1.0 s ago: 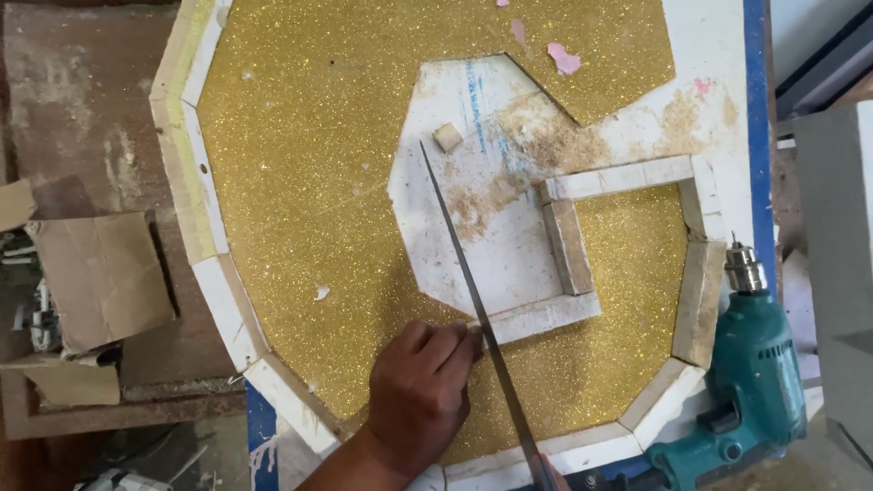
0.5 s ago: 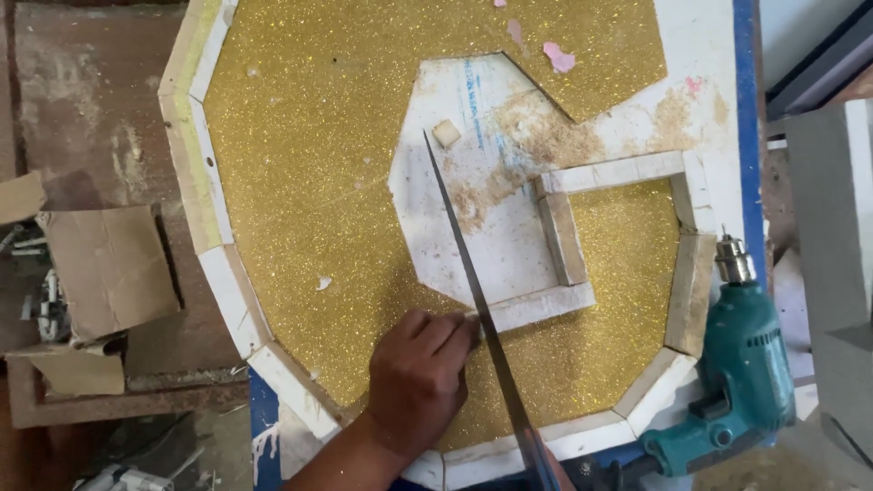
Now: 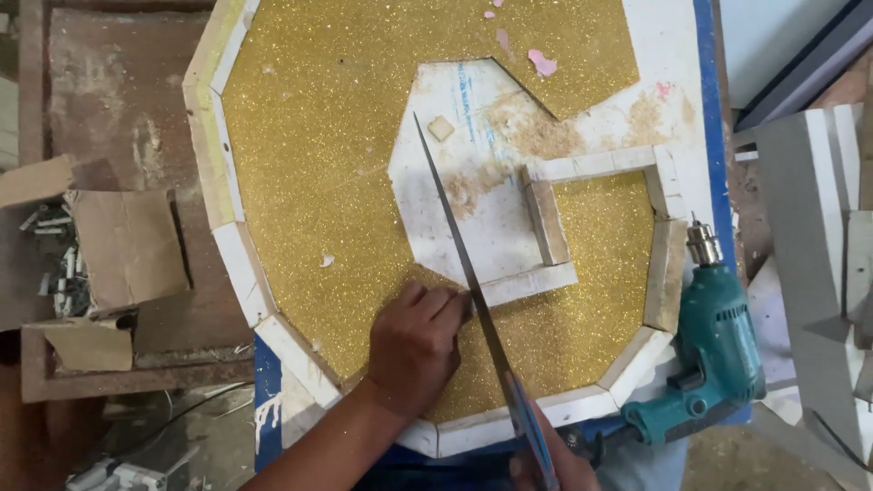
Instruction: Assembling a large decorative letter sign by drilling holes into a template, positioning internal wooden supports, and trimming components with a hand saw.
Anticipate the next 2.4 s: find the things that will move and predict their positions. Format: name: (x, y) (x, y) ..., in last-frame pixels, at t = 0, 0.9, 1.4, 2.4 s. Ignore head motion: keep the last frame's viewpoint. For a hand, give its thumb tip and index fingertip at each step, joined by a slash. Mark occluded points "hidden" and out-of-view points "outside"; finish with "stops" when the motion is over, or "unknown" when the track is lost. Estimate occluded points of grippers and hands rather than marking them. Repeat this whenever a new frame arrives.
hand saw with blue and orange handle: (486, 316) (478, 296) (617, 349) (643, 332)
short white wooden strip: (520, 286) (515, 295) (506, 295) (501, 281)
left hand: (444, 306)/(464, 302) (444, 312)/(455, 315) (463, 326)/(453, 295) (480, 329)/(474, 320)
right hand: (525, 469)/(525, 393) (505, 437)/(508, 373) outside (624, 462)/(623, 462)

